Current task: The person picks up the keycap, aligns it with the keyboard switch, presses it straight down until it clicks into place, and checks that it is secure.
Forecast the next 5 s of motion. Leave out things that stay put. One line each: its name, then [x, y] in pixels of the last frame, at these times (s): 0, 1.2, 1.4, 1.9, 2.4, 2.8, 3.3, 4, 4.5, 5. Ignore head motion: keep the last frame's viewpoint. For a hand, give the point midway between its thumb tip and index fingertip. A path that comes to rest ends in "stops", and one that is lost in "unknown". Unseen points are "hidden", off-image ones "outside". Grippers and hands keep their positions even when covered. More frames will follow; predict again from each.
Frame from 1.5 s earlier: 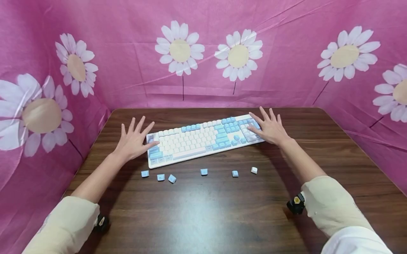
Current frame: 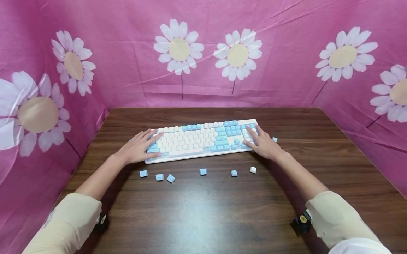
left hand: [164, 144] [154, 140] [152, 137] [152, 140] [152, 140] [149, 142] [149, 143] [141, 137] [133, 140] [134, 142]
right hand: [251, 134] [266, 134] [267, 135] [269, 138] [269, 139] [268, 142] stops

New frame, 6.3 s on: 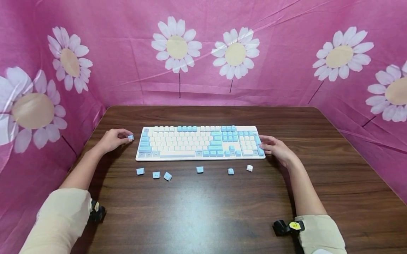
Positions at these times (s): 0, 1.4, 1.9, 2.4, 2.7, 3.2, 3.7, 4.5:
small blue keycap: [131, 138] [139, 129] [141, 127] [144, 127] stops
left hand: [133, 138] [141, 129] [142, 127] [146, 127] stops

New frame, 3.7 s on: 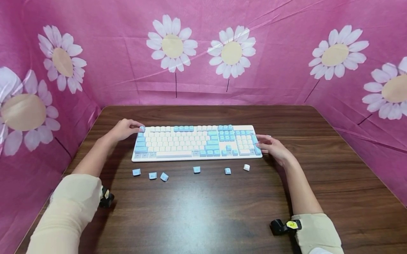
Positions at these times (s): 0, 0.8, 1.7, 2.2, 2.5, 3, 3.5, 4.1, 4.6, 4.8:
left hand: [144, 128] [144, 128] [144, 127] [144, 127] [144, 128] [145, 129] [144, 129] [144, 128] [139, 128] [134, 129]

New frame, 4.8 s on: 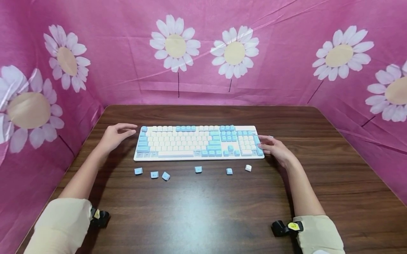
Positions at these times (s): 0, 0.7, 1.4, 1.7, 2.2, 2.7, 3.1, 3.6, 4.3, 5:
left hand: [137, 129] [141, 150] [141, 169] [142, 172] [143, 173] [142, 174] [142, 172] [141, 170] [141, 169] [138, 165]

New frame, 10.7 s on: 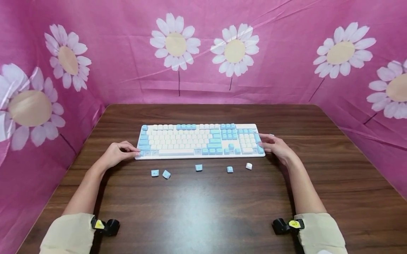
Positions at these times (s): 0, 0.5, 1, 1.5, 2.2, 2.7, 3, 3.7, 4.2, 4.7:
left hand: [140, 153] [141, 152] [140, 152] [141, 151] [152, 164] [156, 172] [158, 174] stops

